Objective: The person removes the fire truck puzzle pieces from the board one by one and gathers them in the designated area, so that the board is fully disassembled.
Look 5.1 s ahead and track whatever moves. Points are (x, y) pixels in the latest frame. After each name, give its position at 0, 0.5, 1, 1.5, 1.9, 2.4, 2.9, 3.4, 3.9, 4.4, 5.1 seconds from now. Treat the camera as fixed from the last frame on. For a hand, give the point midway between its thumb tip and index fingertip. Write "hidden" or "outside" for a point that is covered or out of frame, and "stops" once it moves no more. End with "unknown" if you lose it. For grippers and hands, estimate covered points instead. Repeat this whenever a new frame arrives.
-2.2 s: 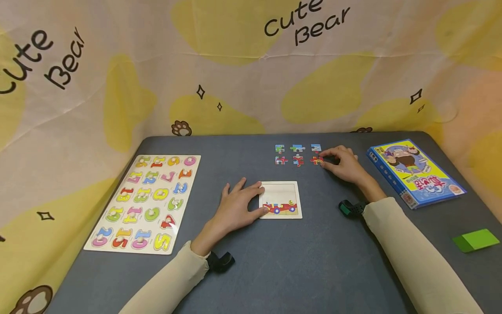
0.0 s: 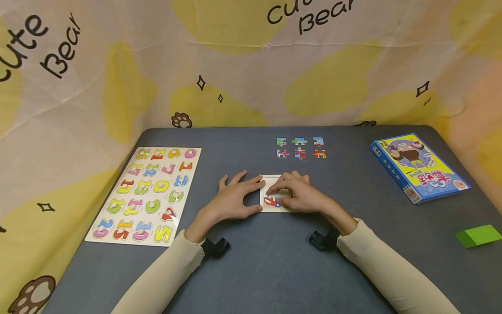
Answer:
puzzle piece with red and white striped truck rear: (269, 202) (269, 202) (269, 201) (268, 201) (272, 197) (286, 175) (285, 167) stops
right hand: (270, 199) (270, 199) (269, 201) (268, 203) (271, 197) (284, 177) (284, 168) (281, 166) (282, 168) (282, 168) (281, 186)

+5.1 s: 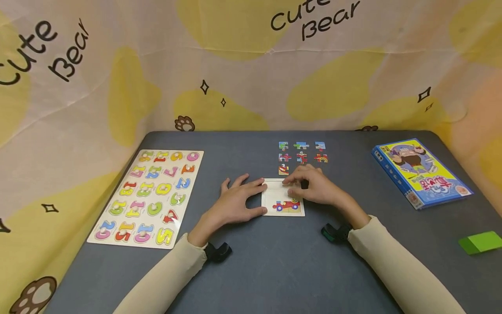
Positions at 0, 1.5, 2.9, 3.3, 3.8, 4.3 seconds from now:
right hand: (283, 189) (280, 207) stops

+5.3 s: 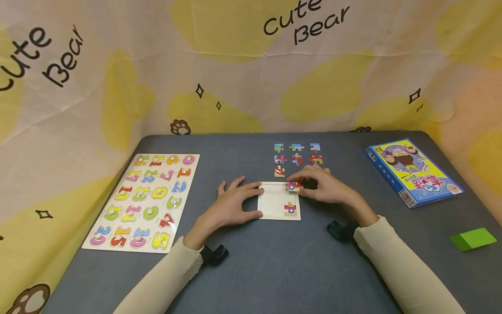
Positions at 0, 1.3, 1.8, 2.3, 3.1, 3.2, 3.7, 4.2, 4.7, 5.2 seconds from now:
puzzle piece with red truck body and blue wheel: (293, 187) (298, 175) stops
right hand: (290, 187) (298, 175) (300, 175) (300, 174) (287, 193) (286, 197) (285, 209) stops

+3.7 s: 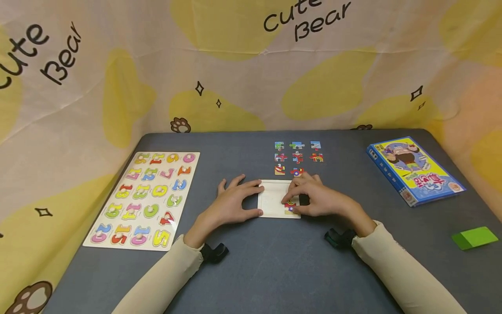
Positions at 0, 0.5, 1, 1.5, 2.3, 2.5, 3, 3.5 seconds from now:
puzzle piece with red truck front and blue wheel: (290, 207) (290, 207) (291, 207) (289, 206) (294, 199) (298, 191) (317, 177) hidden
right hand: (285, 208) (287, 208) (287, 207) (286, 210) (290, 202) (294, 194) (312, 177) unknown

